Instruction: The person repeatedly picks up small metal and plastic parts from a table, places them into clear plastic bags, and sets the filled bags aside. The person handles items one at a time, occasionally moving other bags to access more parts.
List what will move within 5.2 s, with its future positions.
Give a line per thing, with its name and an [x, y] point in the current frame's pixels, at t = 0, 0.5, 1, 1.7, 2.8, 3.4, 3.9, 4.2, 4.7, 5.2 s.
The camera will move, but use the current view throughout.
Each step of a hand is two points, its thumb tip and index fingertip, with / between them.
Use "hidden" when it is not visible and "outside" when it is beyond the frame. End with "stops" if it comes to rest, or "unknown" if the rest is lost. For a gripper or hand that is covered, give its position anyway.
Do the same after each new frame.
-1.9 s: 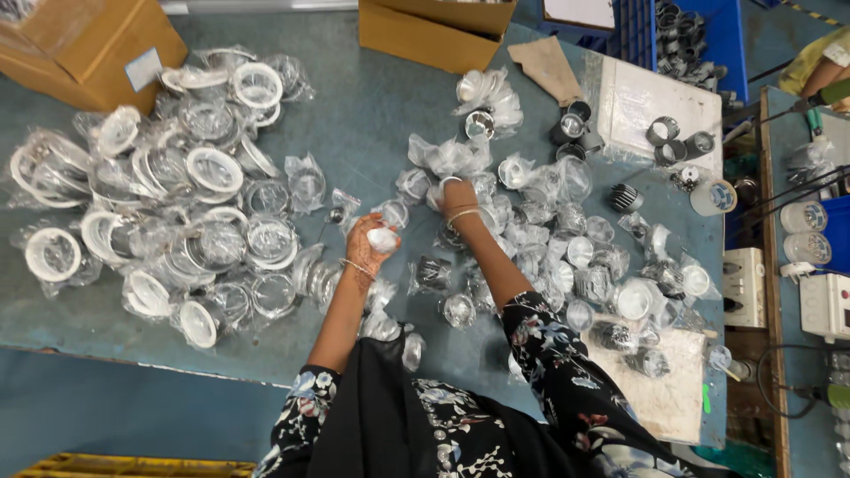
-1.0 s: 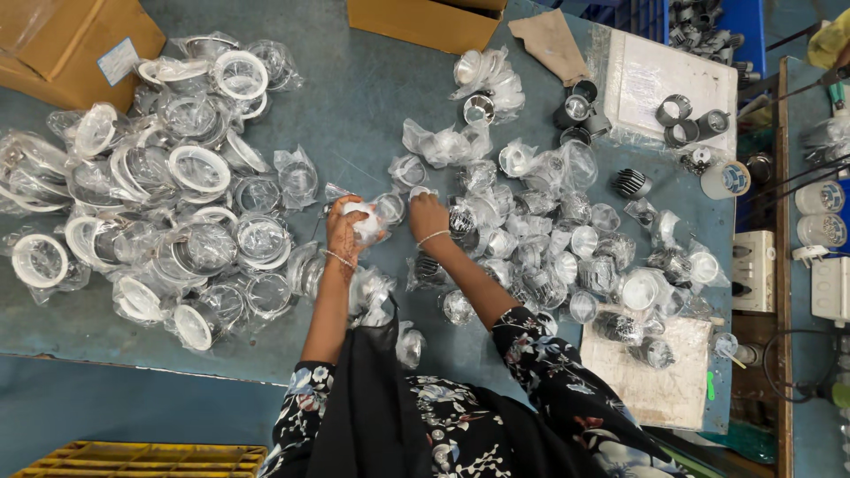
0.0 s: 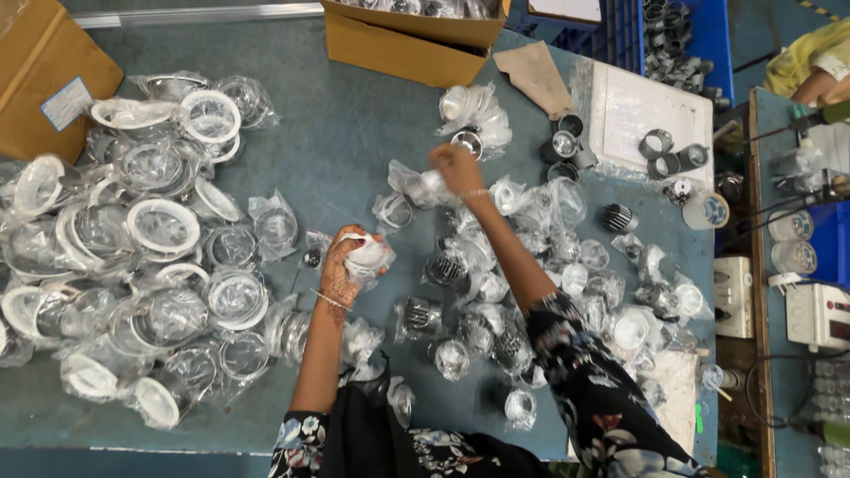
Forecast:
stack of bagged white reflector cups: [368, 256] [373, 247] [378, 243] [359, 256] [371, 252] [389, 254] [371, 267] [363, 268] [339, 267] [367, 255]
shiny silver reflector cup: [466, 143] [445, 143] [378, 218] hidden hidden hidden hidden hidden hidden hidden
bagged white reflector cup: [425, 187] [425, 187] [425, 187] [400, 224] hidden hidden hidden hidden hidden hidden
bagged white reflector cup: [461, 178] [461, 178] [461, 178] [461, 178] [459, 180] [413, 186] [378, 257] hidden hidden hidden
bunch of bagged white reflectors: [475, 114] [475, 114] [475, 114] [475, 114] [475, 114] [475, 114] [475, 114] [475, 114] [464, 130] [431, 196]
left hand: [360, 240]/[363, 227] [360, 220]/[369, 204] [374, 221]/[375, 206] [348, 231]/[350, 215] [360, 256]/[370, 224] [385, 249]/[389, 221] [350, 249]/[375, 231] [352, 253]/[365, 231] [327, 262]/[336, 235] [356, 253]/[359, 226]
right hand: [424, 158]/[422, 156] [438, 154]/[438, 155] [419, 200]/[410, 197] [407, 222]/[414, 193] [440, 181]/[466, 170] [413, 189]/[416, 169] [388, 277]/[378, 257] [379, 250]/[375, 245] [445, 117]/[458, 103] [424, 210]/[417, 204]

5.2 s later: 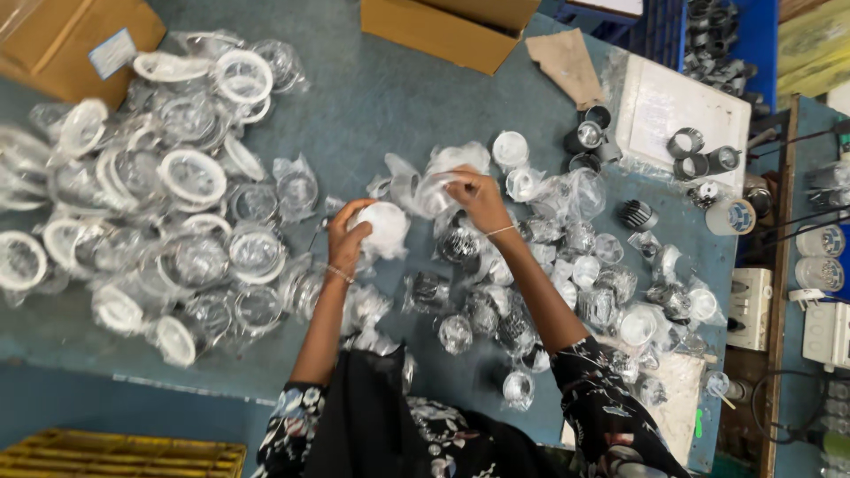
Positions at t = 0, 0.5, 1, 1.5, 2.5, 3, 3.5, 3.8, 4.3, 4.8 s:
stack of bagged white reflector cups: [381, 228] [373, 242] [377, 242] [391, 237] [397, 226] [389, 231] [394, 222] [395, 217] [372, 214] [353, 226]
bunch of bagged white reflectors: [449, 175] [454, 170] [455, 168] [456, 165] [456, 165] [454, 159] [474, 161] [474, 161] [468, 162] [516, 147]
left hand: [371, 225]/[376, 199] [385, 244]/[381, 218] [371, 241]/[371, 214] [373, 221]/[380, 204] [382, 221]/[378, 196] [384, 228]/[368, 201] [386, 217]/[375, 193] [393, 214]/[388, 195] [365, 218]/[360, 196] [345, 232]/[341, 214]
right hand: [441, 189]/[435, 183] [384, 243]/[379, 219] [446, 182]/[459, 168] [396, 224]/[405, 206] [408, 211]/[414, 190] [430, 166]/[440, 136] [410, 186]/[411, 178] [398, 209]/[395, 189] [470, 152]/[472, 139] [503, 133]/[521, 132]

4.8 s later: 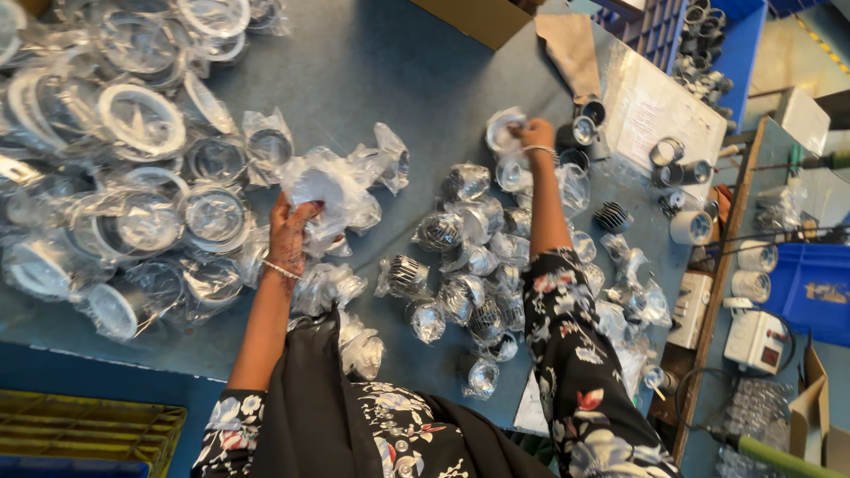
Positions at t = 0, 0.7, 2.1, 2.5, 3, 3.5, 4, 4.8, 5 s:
stack of bagged white reflector cups: [325, 194] [282, 223] [226, 330] [263, 291] [255, 298] stops
stack of bagged silver reflector cups: hidden hidden hidden hidden hidden hidden [537, 164] [464, 286] [424, 286]
small silver reflector cup: hidden hidden [554, 292] [554, 292] [554, 292] [554, 292] [554, 292] [554, 292] [526, 266]
left hand: [317, 201]/[314, 179] [267, 234]/[258, 207] [224, 296]/[182, 275] [286, 275]/[220, 253] [238, 290]/[191, 265] [170, 299]/[143, 291] [195, 291]/[148, 289] [471, 287]/[470, 262] [425, 286]/[436, 259]
right hand: [494, 114]/[512, 116] [481, 153]/[485, 133] [314, 209]/[314, 188] [299, 190]/[304, 161] [287, 182]/[317, 152] [538, 176]/[545, 172] [525, 155]/[547, 156] [466, 291]/[479, 267] [486, 258]/[492, 250]

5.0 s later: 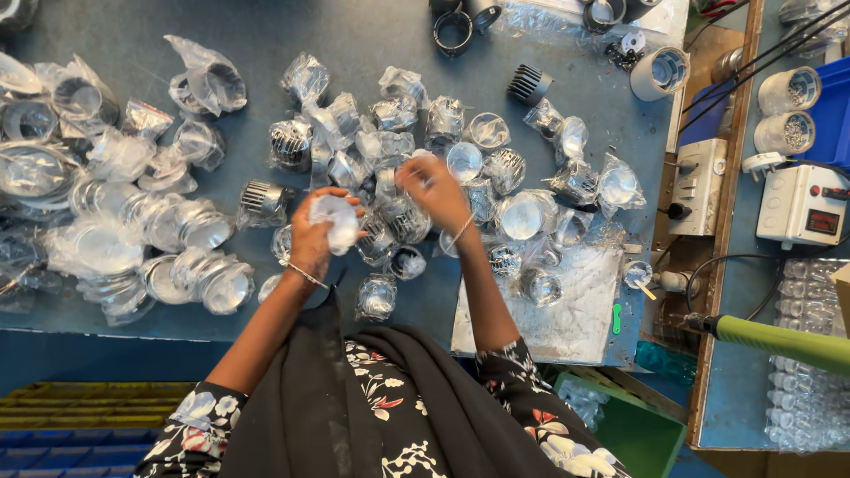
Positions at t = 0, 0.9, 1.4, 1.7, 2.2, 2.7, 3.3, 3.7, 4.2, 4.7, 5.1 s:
stack of bagged silver reflector cups: [335, 222] [330, 265] [299, 257] [313, 259] [306, 264] [291, 245] [297, 268] [288, 263] [307, 260] [299, 271] [304, 273]
small silver reflector cup: [420, 170] [330, 267] hidden hidden hidden hidden hidden hidden hidden hidden hidden
small silver reflector cup: [464, 161] [464, 161] [445, 171] [420, 185] [314, 259] hidden hidden hidden hidden hidden hidden
left hand: [338, 222]/[342, 190] [333, 236]/[337, 222] [296, 229]/[299, 224] [311, 228]/[324, 223] [301, 241]/[307, 229] [277, 233]/[280, 214] [289, 241]/[301, 232] [273, 238]/[284, 227] [291, 262]/[312, 216] [300, 266]/[309, 224] [281, 271]/[304, 243]
right hand: [400, 178]/[409, 168] [370, 258]/[360, 244] [449, 188]/[452, 183] [436, 195]/[433, 188] [331, 239]/[328, 230] [341, 163]/[346, 157] [320, 236]/[316, 238] [356, 179]/[361, 161] [327, 239]/[321, 226] [296, 265]/[293, 215] [454, 222]/[464, 205]

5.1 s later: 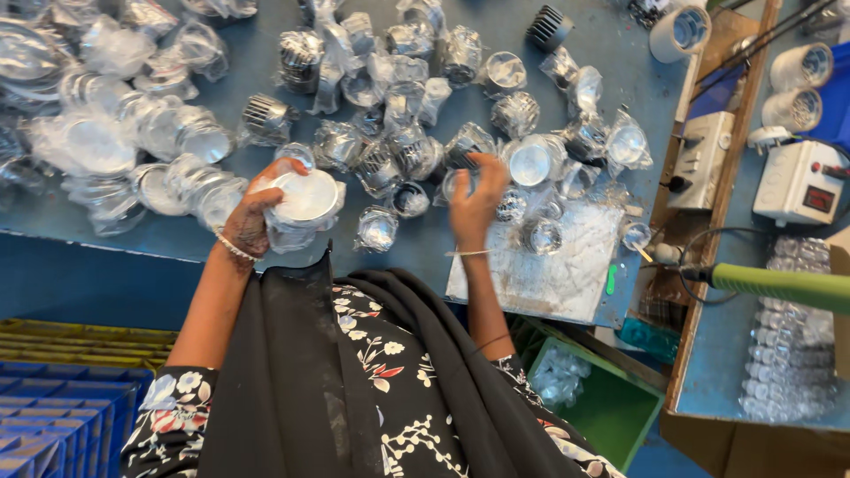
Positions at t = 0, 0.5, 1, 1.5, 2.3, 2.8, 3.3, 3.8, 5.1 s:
stack of bagged silver reflector cups: [303, 202] [299, 196] [303, 197] [305, 199] [320, 211] [327, 227] [328, 243] [347, 237] [334, 228]
wide bagged reflector cup: [530, 162] [530, 155] [515, 162] [537, 151] [484, 153] [344, 217] hidden hidden hidden
left hand: [280, 195]/[304, 173] [273, 189]/[297, 166] [274, 189]/[300, 165] [279, 191]/[302, 168] [307, 204]/[325, 174] [303, 215]/[343, 187] [320, 222]/[350, 198] [331, 225]/[361, 203] [315, 221]/[344, 192]
right hand: [458, 172]/[469, 155] [530, 160]/[530, 164] [528, 167]/[529, 150] [535, 169]/[541, 151] [462, 165]/[478, 166] [339, 256]/[339, 236] [345, 256]/[347, 219] [485, 157]/[500, 150] [573, 70]/[588, 69]

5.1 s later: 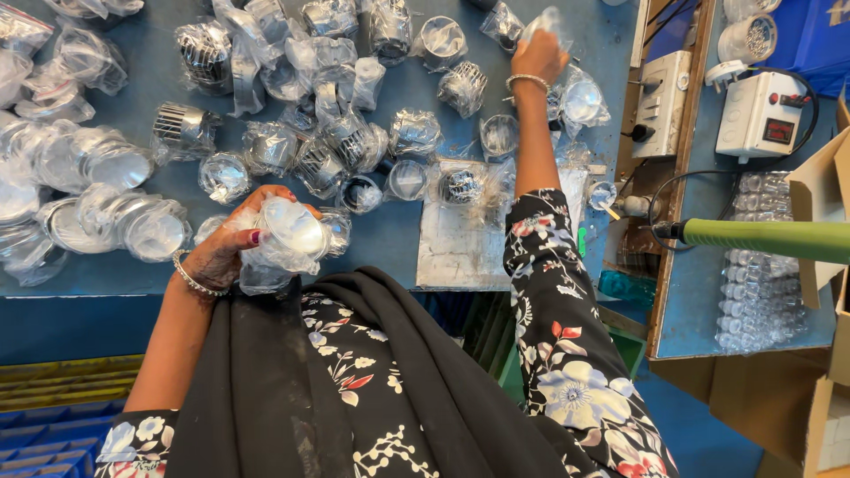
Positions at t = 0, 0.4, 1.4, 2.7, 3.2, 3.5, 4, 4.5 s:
stack of bagged silver reflector cups: [284, 239] [282, 238] [278, 272] [212, 352] [224, 351] [214, 353] [212, 346] [234, 330]
bagged silver reflector cup: [545, 32] [585, 92] [316, 237] hidden hidden hidden hidden hidden
bagged silver reflector cup: [580, 101] [614, 89] [340, 219] hidden hidden hidden hidden hidden
small bagged clear lens cup: [212, 231] [212, 231] [212, 231] [212, 231] [226, 237] [235, 238] [201, 238] [201, 238]
left hand: [259, 237]/[290, 197] [252, 234]/[289, 196] [270, 277]/[295, 230] [209, 370]/[226, 333] [202, 378]/[221, 339] [195, 377]/[208, 340] [186, 366]/[204, 331] [213, 345]/[231, 310]
right hand: [520, 25]/[536, 22] [590, 98]/[597, 87] [359, 265]/[362, 233] [261, 380]/[222, 326] [260, 257]/[254, 218] [253, 256]/[243, 205] [284, 215]/[281, 194] [430, 198]/[440, 190]

